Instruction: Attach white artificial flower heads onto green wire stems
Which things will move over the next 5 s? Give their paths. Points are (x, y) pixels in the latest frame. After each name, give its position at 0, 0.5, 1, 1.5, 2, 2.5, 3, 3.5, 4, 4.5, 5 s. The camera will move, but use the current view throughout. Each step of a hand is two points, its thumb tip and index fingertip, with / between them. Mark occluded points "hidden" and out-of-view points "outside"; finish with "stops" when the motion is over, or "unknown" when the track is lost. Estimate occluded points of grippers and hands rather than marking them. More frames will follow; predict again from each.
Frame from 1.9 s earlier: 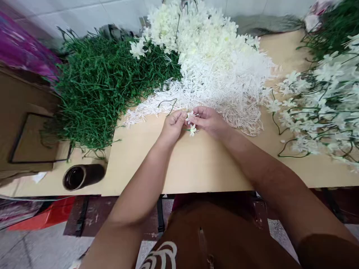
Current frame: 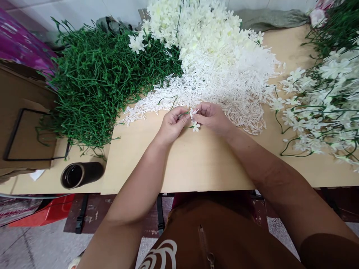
left hand: (197, 115)/(189, 117) (193, 115)/(184, 126) (195, 115)/(182, 127) (191, 116)/(181, 127) (189, 117)/(180, 126) (189, 120)/(182, 128) (190, 117)/(183, 127) (188, 117)/(180, 125) (192, 117)/(181, 125) (194, 115)/(184, 126) (194, 111)/(186, 122)

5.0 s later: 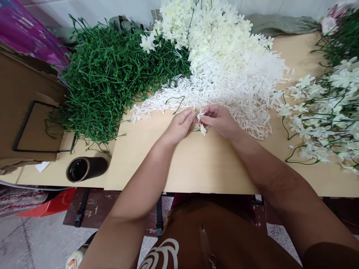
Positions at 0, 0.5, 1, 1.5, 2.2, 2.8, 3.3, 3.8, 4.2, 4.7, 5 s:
green stem with white flowers: (201, 124) (201, 125) (200, 126) (202, 125) (200, 124) outside hidden hidden hidden hidden hidden
left hand: (202, 112)/(192, 123) (203, 114)/(191, 125) (203, 114)/(191, 124) (202, 114)/(193, 126) (195, 117)/(194, 122) (205, 115)/(199, 122) (204, 117)/(198, 123) unknown
right hand: (195, 121)/(201, 117) (196, 121)/(199, 119) (195, 123)/(202, 121) (197, 122)/(201, 120) (196, 122)/(200, 120) outside unknown

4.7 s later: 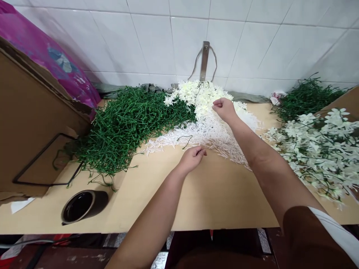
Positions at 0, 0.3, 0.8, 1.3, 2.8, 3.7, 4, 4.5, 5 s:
white flower head: hidden hidden hidden (207, 103) (193, 140) stops
left hand: (205, 151)/(206, 157) (204, 150)/(205, 156) (204, 150)/(204, 156) (205, 150)/(205, 155) (194, 141)/(190, 144) (197, 138)/(190, 144) (197, 138)/(190, 146) (196, 138)/(191, 144) (199, 139)/(193, 146)
right hand: (213, 107)/(212, 105) (209, 111)/(214, 108) (207, 106)/(207, 106) (207, 104)/(207, 104) (192, 146)/(197, 146) (189, 146)/(197, 144) (189, 147)/(195, 143) (190, 144)/(196, 143) (191, 142)/(198, 142)

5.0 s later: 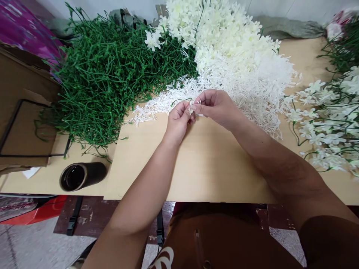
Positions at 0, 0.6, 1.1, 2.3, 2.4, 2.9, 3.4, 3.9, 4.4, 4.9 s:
right hand: (184, 107)/(196, 108) (186, 115)/(195, 111) (192, 109)/(202, 110) (192, 108)/(202, 109) (192, 107)/(203, 108) (194, 111)/(200, 106) (193, 113)/(198, 111) stops

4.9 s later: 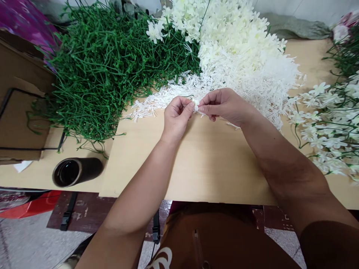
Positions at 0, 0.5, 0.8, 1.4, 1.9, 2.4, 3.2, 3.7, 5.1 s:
white flower head: (196, 106) (196, 106) (196, 105) (195, 104) (195, 103) (195, 104) (195, 104) (196, 104) (207, 114)
left hand: (199, 100)/(190, 108) (199, 99)/(189, 107) (200, 99)/(190, 107) (198, 97)/(189, 108) (198, 98)/(189, 105) (200, 99)/(190, 106) (199, 98)/(190, 106) (200, 97)/(192, 107) (216, 113)/(207, 113)
right hand: (194, 113)/(199, 111) (194, 114)/(200, 111) (194, 114)/(200, 111) (194, 112)/(198, 111) (191, 111)/(198, 110) (190, 111)/(198, 110) (194, 111)/(198, 110) (196, 112)/(199, 111) (211, 109)/(210, 112)

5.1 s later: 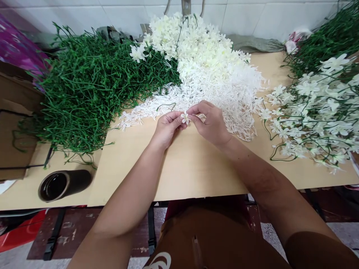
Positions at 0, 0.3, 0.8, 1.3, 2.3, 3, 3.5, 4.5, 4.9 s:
white flower head: (185, 118) (184, 119) (186, 118) (184, 118) (194, 111) (202, 106) (198, 114) (195, 118) (194, 117)
green wire stem: (169, 105) (169, 105) (169, 105) (169, 105) (169, 105) (180, 107) (190, 117) (189, 121) (190, 122)
left hand: (190, 116)/(186, 118) (190, 116)/(184, 117) (191, 115)/(183, 116) (190, 116)/(183, 115) (159, 110)/(157, 107) (174, 102)/(177, 102) (198, 113)/(191, 114) (198, 117)/(190, 127) (195, 120)/(191, 130)
right hand: (189, 114)/(188, 116) (188, 116)/(185, 120) (190, 114)/(187, 118) (188, 115)/(188, 118) (191, 113)/(195, 113) (196, 106)/(202, 107) (200, 114)/(199, 114) (194, 117)/(198, 116) (191, 120)/(198, 117)

